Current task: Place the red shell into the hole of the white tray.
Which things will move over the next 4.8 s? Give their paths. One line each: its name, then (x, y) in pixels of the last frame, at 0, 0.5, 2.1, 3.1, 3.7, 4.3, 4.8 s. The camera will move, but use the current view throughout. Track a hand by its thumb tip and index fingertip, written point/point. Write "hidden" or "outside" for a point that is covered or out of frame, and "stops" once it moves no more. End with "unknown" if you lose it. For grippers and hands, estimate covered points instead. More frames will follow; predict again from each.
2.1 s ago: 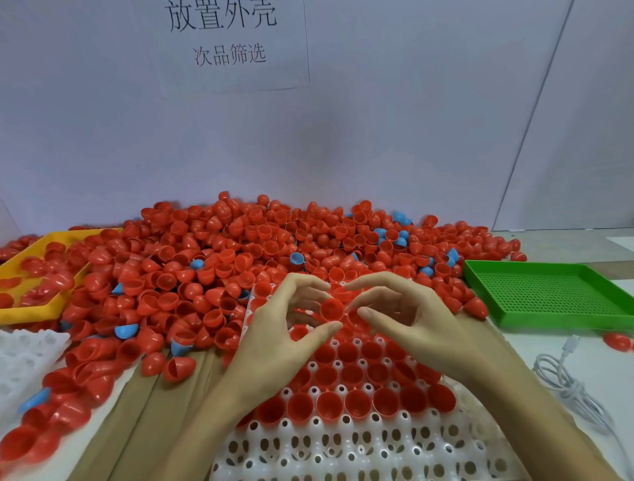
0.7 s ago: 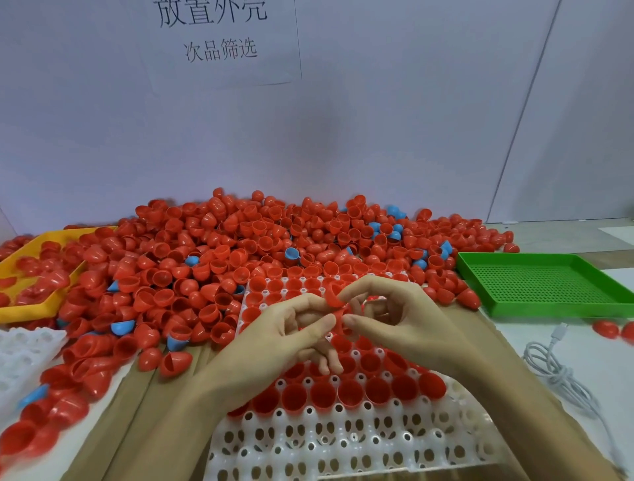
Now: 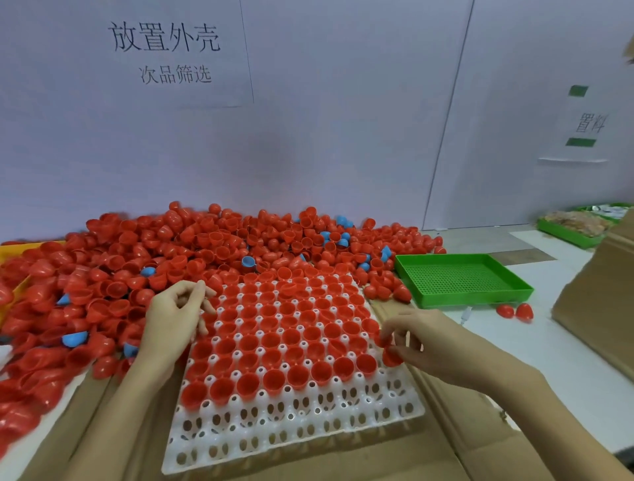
red hinged plastic shell: (340, 358) (340, 358) (284, 314) hidden hidden hidden hidden
red hinged plastic shell: hidden hidden hidden hidden hidden (202, 258) (283, 303)
left hand: (201, 283)/(214, 295) (197, 280)/(205, 295) (299, 341)/(301, 294) (253, 298)/(247, 278) (175, 241)/(158, 225) (217, 264)/(215, 243) (282, 315)/(283, 293)
right hand: (390, 343)/(375, 344) (378, 345)/(373, 341) (294, 321)/(287, 304) (297, 285)/(285, 278) (326, 275)/(312, 281) (324, 279)/(311, 285) (295, 305)/(290, 288)

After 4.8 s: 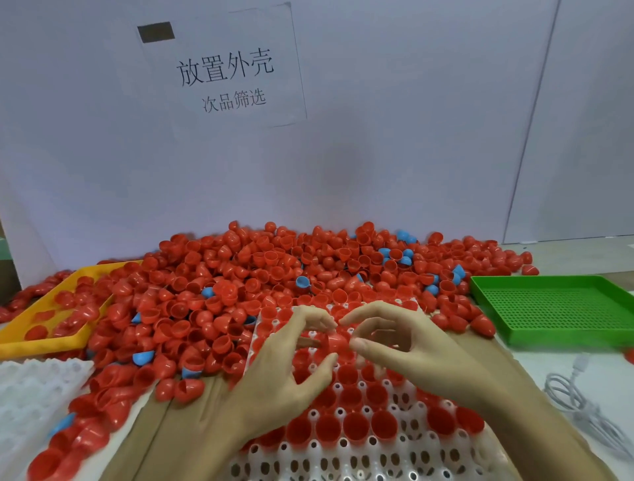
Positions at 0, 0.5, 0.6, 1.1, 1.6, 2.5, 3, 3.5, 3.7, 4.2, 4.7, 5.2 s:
red hinged plastic shell: (337, 340) (343, 335) (339, 328) (340, 340) (343, 350) (340, 351) (399, 382) (411, 412) (412, 412) (399, 410) stops
red hinged plastic shell: (348, 315) (348, 315) (348, 315) (348, 315) (348, 315) (348, 315) (348, 315) (348, 315) (348, 315) (348, 315) (349, 306) (337, 333)
left hand: (336, 353)/(337, 327) (340, 346)/(336, 329) (332, 337)/(338, 324) (324, 325)/(338, 328) (332, 325)/(337, 343) (303, 307)/(328, 331) (277, 320)/(271, 341) (276, 328)/(273, 344) (280, 334)/(276, 344) (281, 335)/(279, 342) (279, 329)/(278, 338) (342, 371)/(325, 330)
right hand: (351, 344)/(344, 323) (363, 331)/(352, 309) (356, 344)/(346, 303) (353, 342)/(343, 322) (352, 328)/(364, 371) (351, 354)/(343, 341) (404, 386)/(397, 368) (402, 414)/(396, 395) (402, 415)/(395, 397) (362, 325)/(354, 313) (349, 301)/(348, 295) (348, 316)/(337, 319)

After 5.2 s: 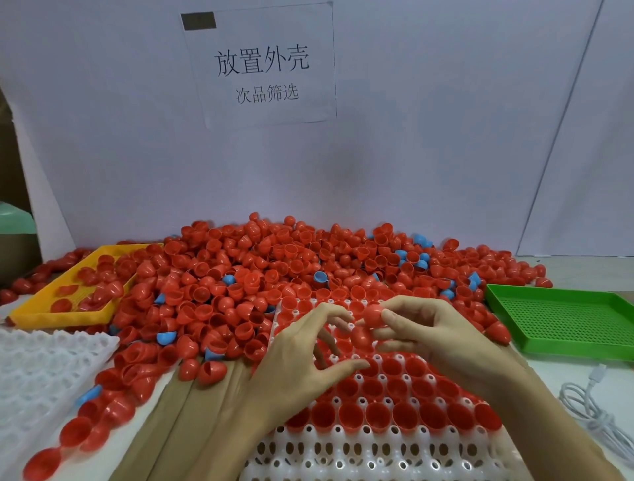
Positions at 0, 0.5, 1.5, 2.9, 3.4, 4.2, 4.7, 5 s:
red hinged plastic shell: (367, 326) (359, 331) (357, 328) (341, 327) (332, 341) (276, 435) (260, 465) (261, 461)
left hand: (372, 363)/(355, 322) (353, 343)/(358, 318) (362, 342)/(348, 297) (347, 341)/(332, 314) (328, 331)/(337, 312) (259, 286)/(278, 306) (265, 291)/(282, 318) (253, 296)/(260, 303)
right hand: (379, 311)/(366, 314) (379, 326)/(368, 332) (374, 337)/(369, 307) (361, 335)/(358, 317) (348, 356)/(340, 342) (279, 443)/(276, 437) (255, 468)/(261, 444) (289, 408)/(294, 410)

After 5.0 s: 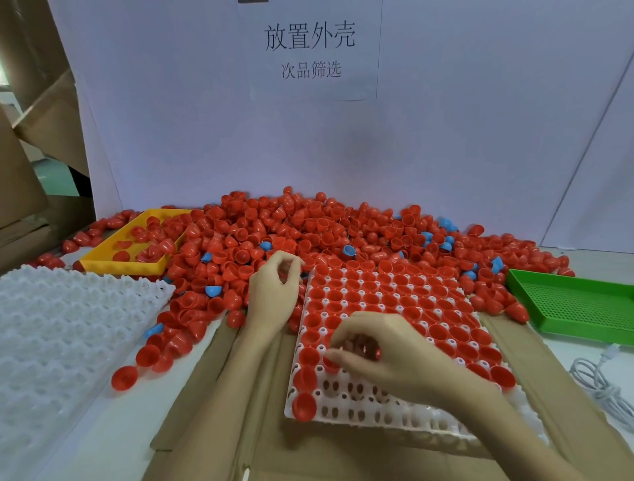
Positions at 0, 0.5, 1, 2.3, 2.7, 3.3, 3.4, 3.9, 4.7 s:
red hinged plastic shell: hidden hidden hidden (386, 260) (400, 287) (399, 292) (398, 292) (392, 299) (395, 307)
left hand: (295, 259)/(301, 266) (295, 268)/(294, 254) (297, 267)/(300, 253) (374, 271)/(379, 271) (384, 293)/(390, 292) (393, 293)/(397, 279) (398, 300)/(397, 284) (390, 279)/(378, 308) (373, 265)/(365, 324)
right hand: (333, 349)/(334, 353) (420, 275)/(415, 288) (419, 281)/(418, 296) (428, 276)/(424, 285) (415, 288)/(403, 273) (416, 278)/(412, 304) (417, 277)/(415, 305) (406, 297)/(394, 284) (399, 312)/(391, 295)

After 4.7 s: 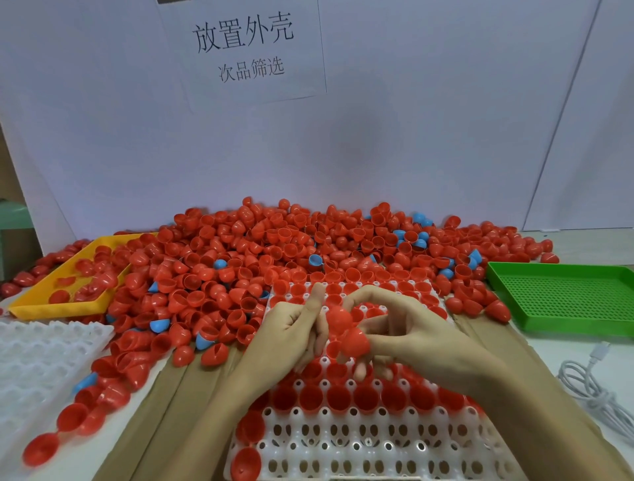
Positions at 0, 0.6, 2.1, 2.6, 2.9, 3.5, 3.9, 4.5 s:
red hinged plastic shell: (347, 331) (356, 314) (288, 424) (276, 447) stops
left hand: (318, 284)/(317, 354) (319, 318)/(319, 308) (269, 276)/(289, 302) (268, 276)/(287, 306) (263, 274)/(282, 305) (244, 274)/(258, 287) (218, 296)/(228, 284) (235, 271)/(230, 266)
right hand: (349, 339)/(340, 317) (355, 322)/(345, 312) (290, 430)/(280, 421) (267, 441)/(266, 432) (226, 453)/(222, 428) (335, 308)/(332, 313) (383, 289)/(377, 296) (381, 290)/(373, 299)

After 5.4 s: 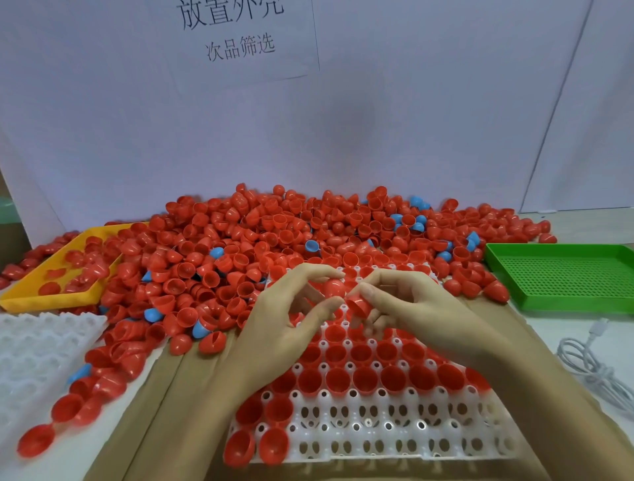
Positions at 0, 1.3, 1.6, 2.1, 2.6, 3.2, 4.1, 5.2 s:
red hinged plastic shell: (346, 297) (346, 284) (340, 294) (343, 300) (319, 388) (313, 420) (313, 426) (310, 427)
left hand: (341, 299)/(341, 274) (337, 293)/(331, 266) (326, 280)/(346, 277) (332, 283)/(347, 290) (268, 263)/(281, 283) (274, 275)/(281, 298) (278, 277)/(284, 301) (237, 284)/(238, 270)
right hand: (362, 288)/(352, 301) (361, 294)/(355, 280) (363, 284)/(350, 279) (353, 298)/(343, 290) (322, 386)/(318, 381) (300, 429)/(317, 431) (298, 444)/(296, 409) (390, 271)/(384, 287)

